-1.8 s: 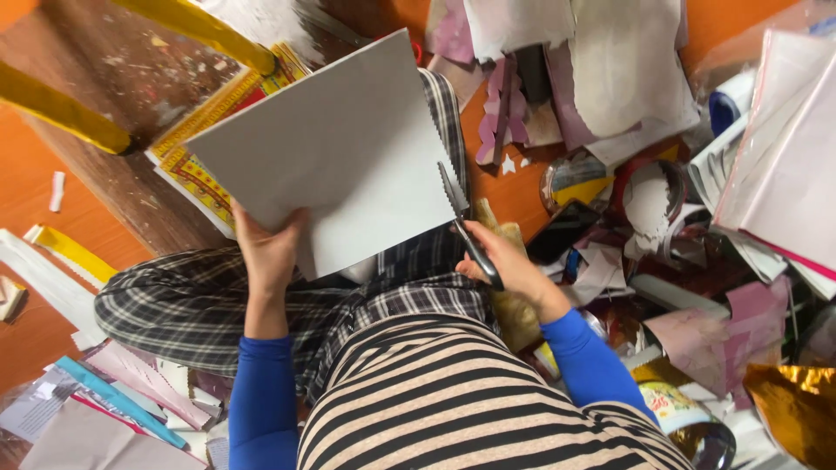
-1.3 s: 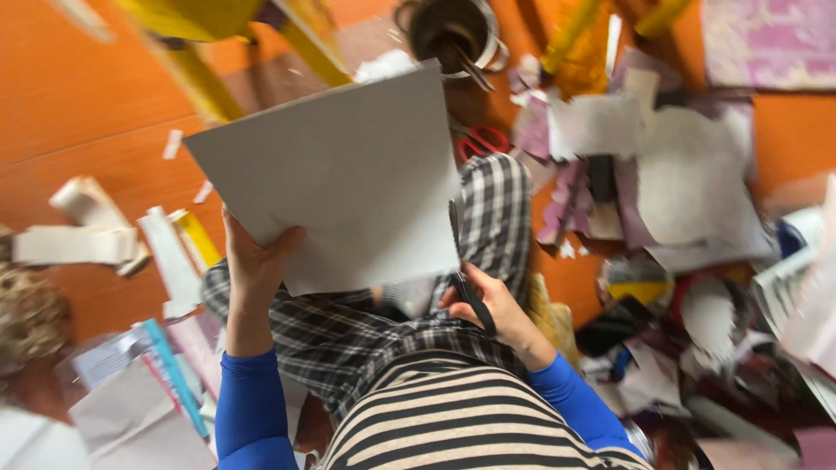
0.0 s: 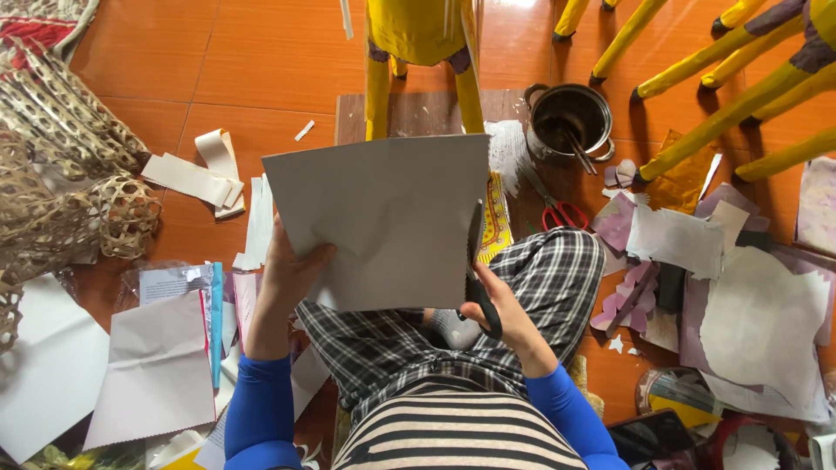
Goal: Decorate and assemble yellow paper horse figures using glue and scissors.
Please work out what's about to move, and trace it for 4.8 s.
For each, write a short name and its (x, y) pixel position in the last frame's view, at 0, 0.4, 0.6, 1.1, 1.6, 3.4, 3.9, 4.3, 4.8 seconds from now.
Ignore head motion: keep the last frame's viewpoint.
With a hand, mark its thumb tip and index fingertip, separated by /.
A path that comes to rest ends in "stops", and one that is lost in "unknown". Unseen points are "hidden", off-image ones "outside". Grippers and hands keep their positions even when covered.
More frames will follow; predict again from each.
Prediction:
large white paper sheet: (381, 222) (387, 228) (395, 239) (394, 245) (398, 252) (152, 327) outside outside hidden
black pinking shears: (474, 274) (472, 280) (484, 269) (479, 274) (486, 258) hidden hidden hidden hidden
narrow white paper strip with zigzag edge: hidden hidden hidden hidden (497, 211) (332, 350) stops
left hand: (331, 246)/(301, 203) (340, 252)/(316, 211) (345, 256)/(324, 216) (350, 263)/(334, 223) (359, 266)/(346, 225) (172, 367)/(135, 366) outside outside outside
right hand: (462, 308)/(457, 254) (451, 310)/(456, 269) (461, 305)/(466, 246) (452, 301)/(466, 268) (459, 281)/(465, 253) unknown

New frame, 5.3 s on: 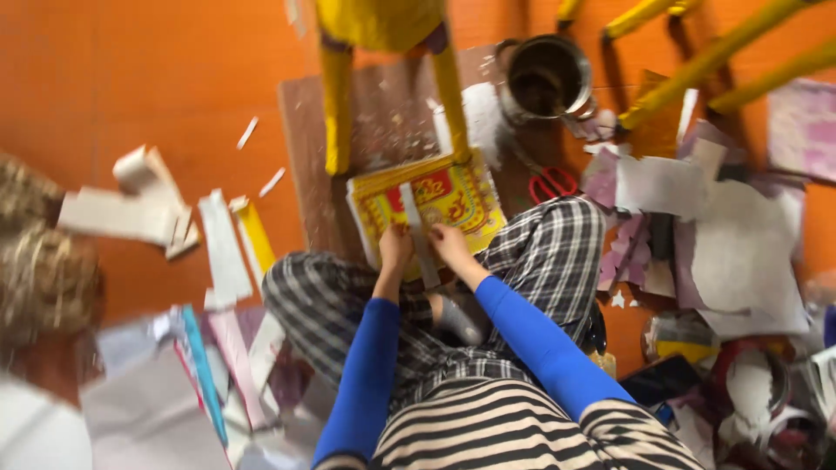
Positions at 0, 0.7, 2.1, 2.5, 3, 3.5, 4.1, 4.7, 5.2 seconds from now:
narrow white paper strip with zigzag edge: (418, 232) (537, 156) (596, 233) hidden hidden hidden hidden hidden hidden
curved red and yellow decorative paper with white back: (741, 244) (741, 244) (765, 245) hidden hidden hidden (444, 212) (421, 223) (422, 221)
thin dark glue brush: (575, 111) (575, 111) (575, 111) (575, 111) (575, 111) (575, 111) (575, 111) (579, 85) (574, 79)
left hand: (407, 227)/(405, 225) (435, 227)/(430, 214) (396, 237)/(384, 206) (371, 254)/(365, 231) (369, 231)/(363, 220) (370, 221)/(368, 209) (345, 207)/(363, 201) (374, 226)/(362, 205) (374, 228)/(361, 206)
right hand: (429, 234)/(430, 227) (535, 188)/(536, 173) (723, 235)/(726, 241) unknown

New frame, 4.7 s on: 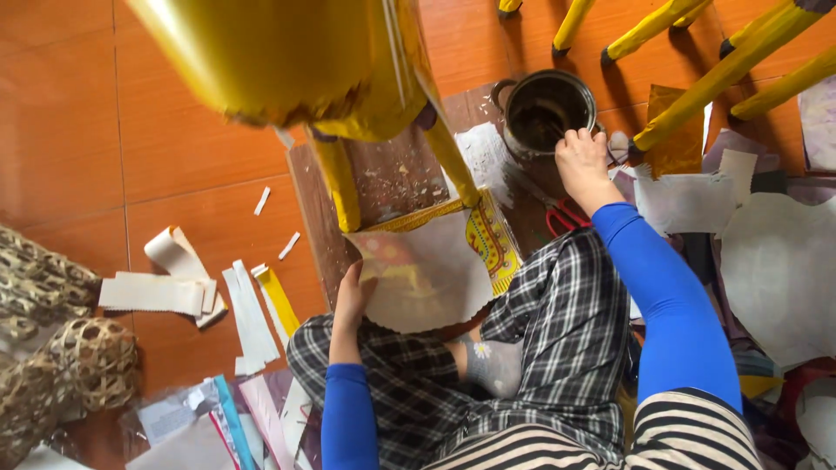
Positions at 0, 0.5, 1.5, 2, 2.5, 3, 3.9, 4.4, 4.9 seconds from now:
thin dark glue brush: (564, 133) (559, 127) (484, 281) (467, 277) (468, 262) (402, 276) (375, 294) (383, 312) (384, 312)
left hand: (375, 279)/(363, 258) (374, 282)/(362, 260) (369, 303)/(360, 269) (373, 298)/(382, 277) (371, 306)/(383, 282) (370, 302)/(368, 279) (365, 292)/(370, 295) (352, 288)/(358, 290) (353, 283)/(362, 283)
right hand: (567, 155)/(565, 148) (563, 144)/(566, 143) (517, 317)/(502, 291) (486, 307)/(481, 291) (476, 277)/(472, 263) (431, 301)/(418, 286) (401, 308)/(387, 296) (411, 327)/(400, 316) (417, 332)/(403, 321)

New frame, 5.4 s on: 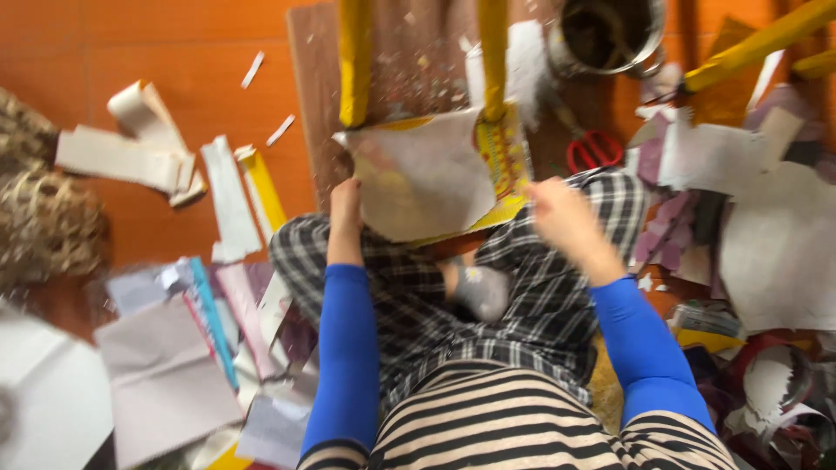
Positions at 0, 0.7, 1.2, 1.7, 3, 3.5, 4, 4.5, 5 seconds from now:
curved red and yellow decorative paper with white back: (421, 176) (417, 171) (412, 170) (412, 166) (404, 167) (415, 168) (418, 146) (382, 197) (442, 167)
thin dark glue brush: (525, 191) (622, 45) (604, 70) stops
left hand: (358, 177)/(364, 177) (374, 182)/(360, 149) (439, 225)/(447, 188) (437, 223)/(448, 185) (342, 176)/(337, 176) (389, 191)/(381, 168) (437, 190)/(424, 159) (360, 152)/(381, 134) (273, 80)/(294, 82)
right hand: (538, 202)/(522, 189) (632, 82)/(633, 79) (534, 143)/(524, 136) (543, 142)/(535, 138) (431, 171)/(433, 134) (425, 168)/(427, 138) (426, 100)/(422, 106) (407, 263)/(399, 253) (536, 98)/(514, 104)

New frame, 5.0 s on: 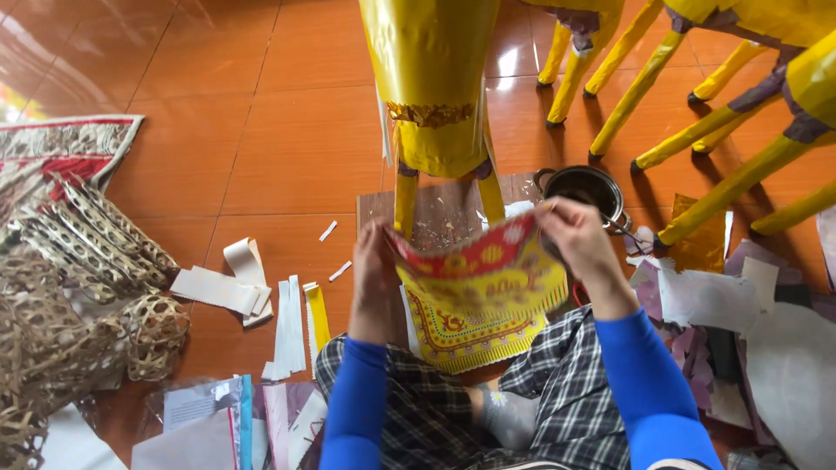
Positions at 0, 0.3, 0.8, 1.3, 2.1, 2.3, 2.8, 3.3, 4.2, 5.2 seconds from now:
curved red and yellow decorative paper with white back: (481, 272) (457, 216) (458, 210) (453, 224) (455, 244) (449, 255) (461, 231) (470, 210) (456, 209) (455, 191)
left hand: (376, 224)/(388, 225) (368, 163)/(381, 161) (386, 135)/(398, 137) (399, 134)/(404, 135) (404, 152)/(403, 130) (401, 160)/(399, 142) (384, 198)/(381, 186) (378, 223)/(376, 216) (443, 287)/(446, 286) (415, 225)/(411, 213)
right hand: (535, 217)/(523, 223) (530, 146)/(520, 155) (530, 132)/(515, 139) (505, 138)/(494, 127) (497, 155)/(495, 139) (497, 153)/(494, 143) (518, 140)/(501, 130) (516, 164)/(512, 160) (511, 226)/(510, 206) (406, 275)/(389, 246)

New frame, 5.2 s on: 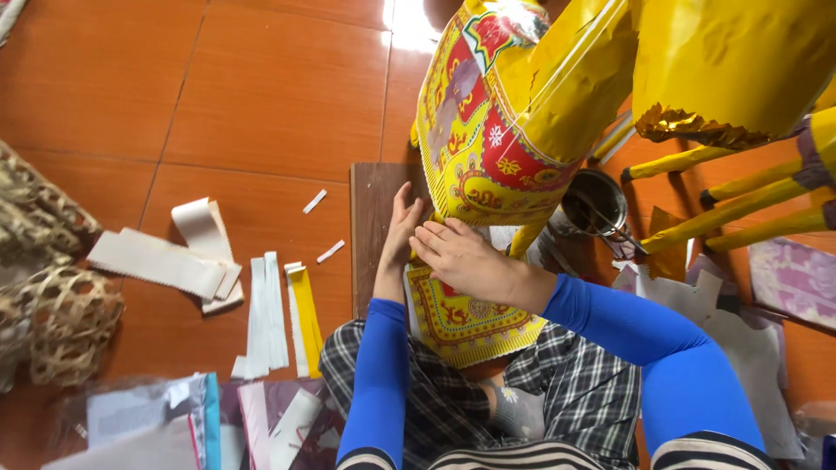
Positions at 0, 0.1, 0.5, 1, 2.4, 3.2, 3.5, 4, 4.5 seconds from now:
curved red and yellow decorative paper with white back: (503, 176) (501, 180) (514, 194) (551, 191) stops
thin dark glue brush: (697, 233) (697, 233) (697, 233) (697, 233) (675, 226) outside outside outside hidden
left hand: (422, 201)/(410, 181) (423, 195)/(411, 177) (436, 204)/(423, 181) (383, 228)/(377, 220) (491, 215)/(484, 189) (589, 190)/(589, 113) (577, 155)/(582, 117) (579, 140)/(586, 119) (601, 147)/(603, 42)
right hand: (431, 275)/(413, 238) (434, 276)/(414, 238) (440, 265)/(435, 232) (510, 349)/(507, 338) (588, 234)/(577, 224) (732, 168)/(734, 150) (721, 149)/(737, 133) outside outside

